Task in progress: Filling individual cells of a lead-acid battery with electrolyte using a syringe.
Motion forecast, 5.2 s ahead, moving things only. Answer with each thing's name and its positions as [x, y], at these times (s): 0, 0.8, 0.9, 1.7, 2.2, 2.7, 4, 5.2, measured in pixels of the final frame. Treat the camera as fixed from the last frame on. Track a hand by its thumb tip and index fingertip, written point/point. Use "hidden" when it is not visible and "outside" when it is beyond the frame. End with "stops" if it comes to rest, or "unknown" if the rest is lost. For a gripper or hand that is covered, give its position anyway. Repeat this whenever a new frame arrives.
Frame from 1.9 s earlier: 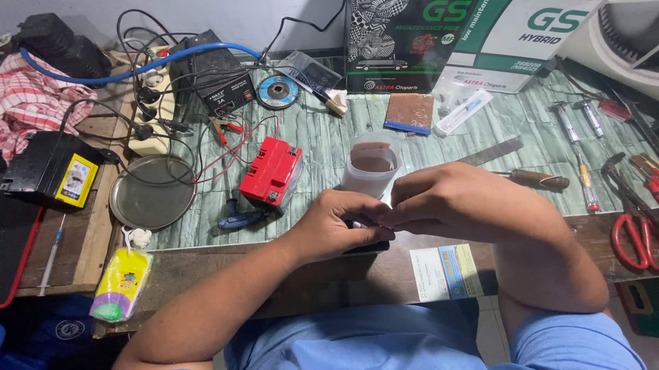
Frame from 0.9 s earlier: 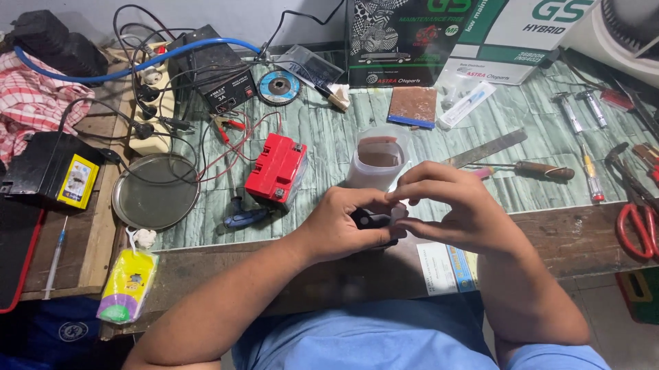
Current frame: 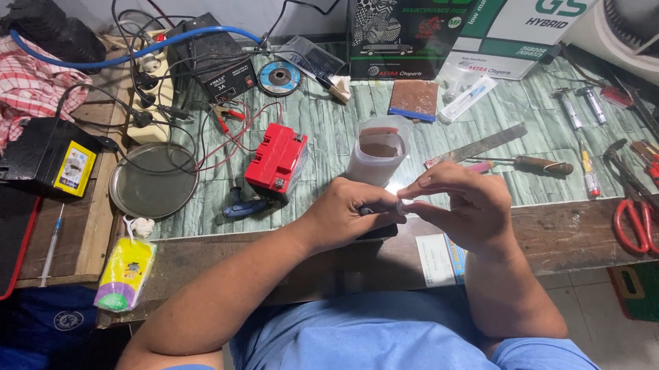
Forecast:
clear plastic syringe with needle: [402, 207] [399, 208] [398, 207] [405, 203] [412, 208] [410, 211] [415, 213] [400, 213]
left hand: [401, 215]/[406, 212] [398, 213]/[409, 200] [397, 214]/[407, 202] [395, 206]/[403, 197] [377, 188]/[389, 180] [378, 188]/[392, 184] [383, 195]/[390, 195] [394, 214]/[406, 205]
right hand: [404, 203]/[413, 185] [399, 205]/[402, 204] [398, 207]/[400, 206] [411, 197]/[413, 195] [421, 204]/[428, 198] [416, 206]/[416, 206] [425, 211]/[431, 203] [398, 214]/[405, 211]

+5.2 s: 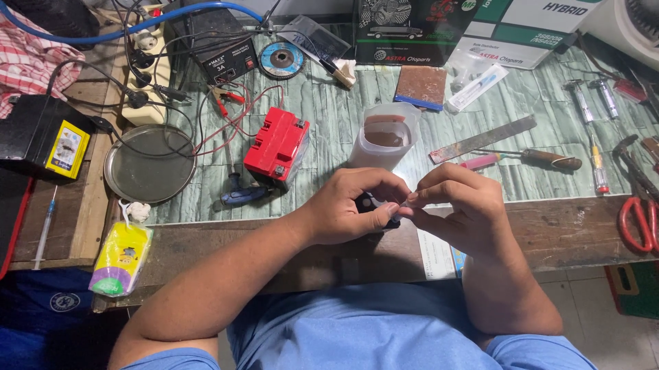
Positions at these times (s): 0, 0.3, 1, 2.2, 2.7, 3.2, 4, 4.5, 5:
left hand: [400, 207]/[412, 198] [402, 214]/[416, 200] [401, 209]/[416, 202] [409, 212]/[410, 206] [409, 211]/[413, 206] [408, 211]/[406, 212] [405, 212]/[408, 210] [407, 210]/[413, 207] [391, 190]/[397, 189]
right hand: [403, 207]/[410, 205] [407, 204]/[413, 206] [420, 207]/[411, 202] [416, 203]/[410, 197] [420, 200]/[413, 194] [421, 201]/[419, 187] [427, 201]/[423, 187] [436, 199]/[428, 186] [413, 212]/[406, 192]

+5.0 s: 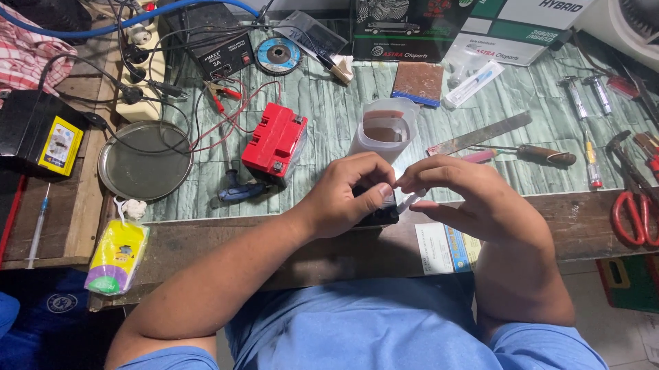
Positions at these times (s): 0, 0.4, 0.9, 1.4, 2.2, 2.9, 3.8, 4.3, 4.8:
clear plastic syringe with needle: [410, 200] [407, 200] [424, 182] [442, 74] [412, 85] [410, 89] [421, 82] [430, 84] [453, 152]
left hand: [389, 185]/[395, 184] [372, 167]/[378, 173] [369, 166]/[371, 171] [342, 149]/[343, 156] [347, 145]/[342, 152] stops
right hand: [412, 207]/[404, 187] [415, 209]/[405, 186] [442, 192]/[461, 150] [447, 57]/[487, 35] [416, 78]/[440, 53] [415, 78]/[440, 67] [426, 75]/[437, 46] [434, 84]/[452, 58] [469, 156]/[478, 130]

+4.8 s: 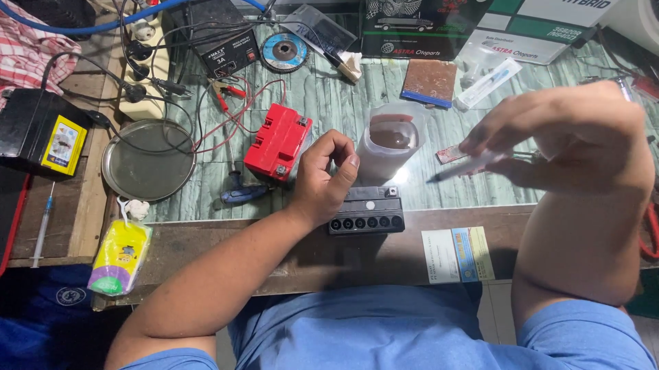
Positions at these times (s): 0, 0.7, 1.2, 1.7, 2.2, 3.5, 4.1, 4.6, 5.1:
clear plastic syringe with needle: [465, 168] [423, 207] [411, 213] [410, 216] [412, 217] [416, 208] [420, 210] [418, 206] [421, 205]
left hand: [356, 157]/[351, 163] [358, 158]/[352, 164] [358, 158]/[354, 164] [360, 163]/[356, 168] [393, 215]/[398, 205] [408, 215]/[418, 209] [411, 222]/[422, 211] [414, 214]/[425, 204] [417, 215]/[424, 207]
right hand: [483, 172]/[494, 146] [435, 211]/[424, 205] [422, 222]/[411, 211] [426, 224]/[407, 214] [429, 225]/[406, 215] [420, 216]/[409, 210] [425, 216]/[412, 217] [434, 212]/[402, 206] [428, 213]/[416, 214]

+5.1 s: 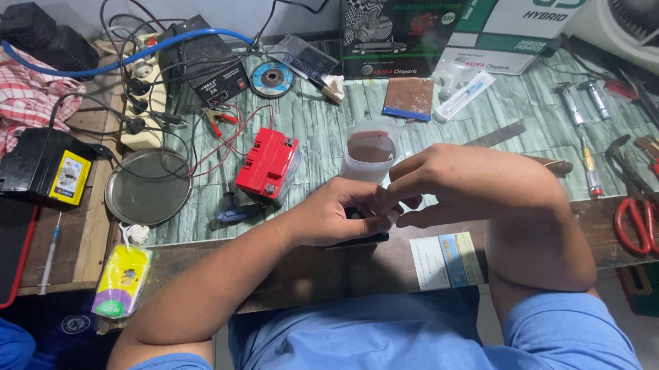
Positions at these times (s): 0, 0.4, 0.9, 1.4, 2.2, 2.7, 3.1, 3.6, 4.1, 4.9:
left hand: [391, 224]/[399, 216] [388, 226]/[398, 216] [388, 225]/[395, 219] [388, 225]/[394, 220] [389, 227]/[388, 221] [388, 227]/[388, 218] [390, 227]/[388, 218] [390, 227]/[383, 218] [391, 226]/[386, 217] [391, 227]/[392, 217]
right hand: [400, 221]/[389, 222] [399, 217]/[389, 224] [402, 222]/[384, 223] [402, 222]/[384, 220] [398, 225]/[391, 215] [406, 219]/[410, 210] [409, 216]/[404, 210] [407, 216]/[401, 208] [407, 211]/[415, 207] [409, 209]/[400, 199]

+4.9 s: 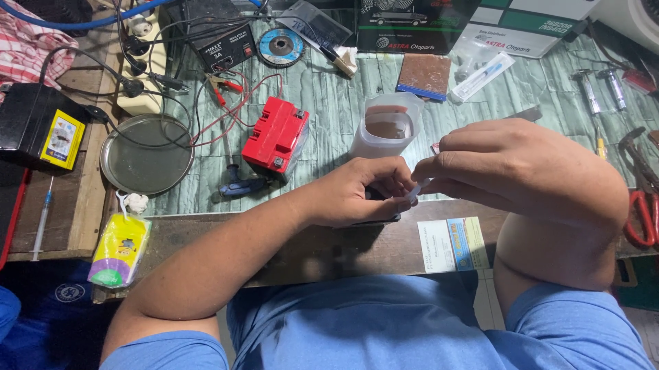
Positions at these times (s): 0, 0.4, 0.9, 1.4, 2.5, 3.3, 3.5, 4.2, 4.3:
left hand: [409, 206]/[410, 196] [409, 206]/[410, 196] [410, 202]/[404, 195] [409, 202]/[403, 203] [413, 206]/[412, 207] [410, 206]/[421, 199] [408, 205]/[419, 200] [410, 205]/[424, 197] [411, 205]/[419, 201]
right hand: [436, 187]/[425, 176] [439, 184]/[427, 168] [433, 192]/[421, 185] [423, 204]/[410, 185] [433, 196]/[421, 187] [436, 191]/[422, 182] [439, 189]/[419, 176] [440, 187]/[424, 160] [441, 191]/[425, 168]

